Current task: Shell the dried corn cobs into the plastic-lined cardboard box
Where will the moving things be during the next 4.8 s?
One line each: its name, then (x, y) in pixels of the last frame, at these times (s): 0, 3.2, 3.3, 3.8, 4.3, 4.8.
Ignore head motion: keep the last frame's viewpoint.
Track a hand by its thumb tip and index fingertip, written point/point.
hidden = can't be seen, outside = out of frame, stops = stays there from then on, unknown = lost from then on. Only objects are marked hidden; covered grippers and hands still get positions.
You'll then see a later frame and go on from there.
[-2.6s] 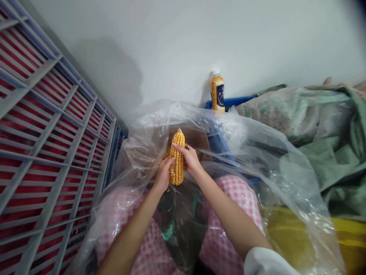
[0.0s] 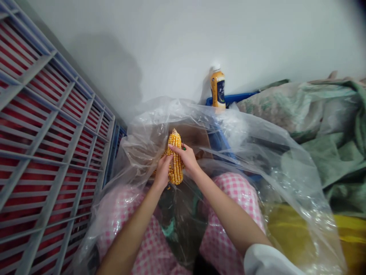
left hand: (174, 155)/(175, 155) (175, 153)/(175, 153) (175, 154)/(174, 153) (170, 153)/(172, 149) (166, 152)/(172, 152) (169, 150)/(179, 151)

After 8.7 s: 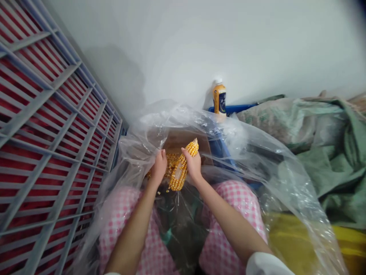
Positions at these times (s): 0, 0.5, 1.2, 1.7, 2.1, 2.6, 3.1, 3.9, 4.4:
left hand: (168, 151)/(171, 156) (173, 157)/(178, 164) (179, 152)/(183, 164) (179, 152)/(183, 164) (169, 145)/(169, 153) (179, 154)/(180, 162) (179, 154)/(182, 163) (178, 156)/(185, 164) unknown

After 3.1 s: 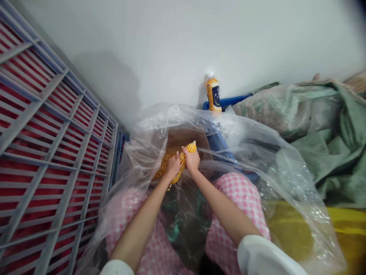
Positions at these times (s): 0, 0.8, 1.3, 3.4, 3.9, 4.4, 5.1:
dried yellow corn cob: (182, 160) (184, 165) (182, 167) (193, 154) (194, 153) (193, 155) (192, 157)
right hand: (183, 147)/(187, 150) (183, 146)/(190, 150) (181, 148)/(186, 149) (197, 132)/(198, 133) (200, 130)/(201, 132) unknown

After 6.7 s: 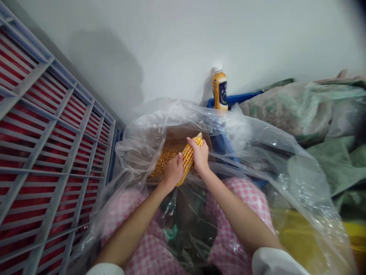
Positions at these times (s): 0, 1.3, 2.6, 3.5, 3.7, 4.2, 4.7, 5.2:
dried yellow corn cob: (187, 159) (195, 157) (195, 159) (193, 161) stops
left hand: (181, 153)/(185, 163) (186, 170)/(189, 158) (190, 171)/(191, 160) (191, 168)/(193, 163) (189, 165)/(192, 162) (191, 170)/(192, 161) (191, 168)/(193, 161) (184, 158)/(189, 162)
right hand: (189, 138)/(194, 142) (209, 130)/(207, 135) (207, 130)/(205, 134) (205, 131)/(203, 137) (205, 131)/(204, 136) (206, 130)/(204, 135) (206, 130)/(204, 135) (203, 130)/(201, 136)

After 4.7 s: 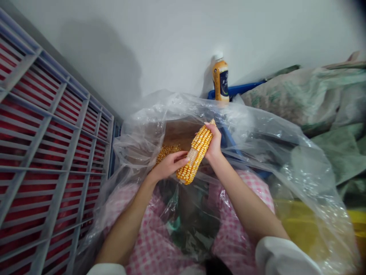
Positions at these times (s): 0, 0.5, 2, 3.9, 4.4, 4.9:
left hand: (192, 161)/(194, 155) (185, 152)/(190, 155) (191, 168)/(195, 157) unknown

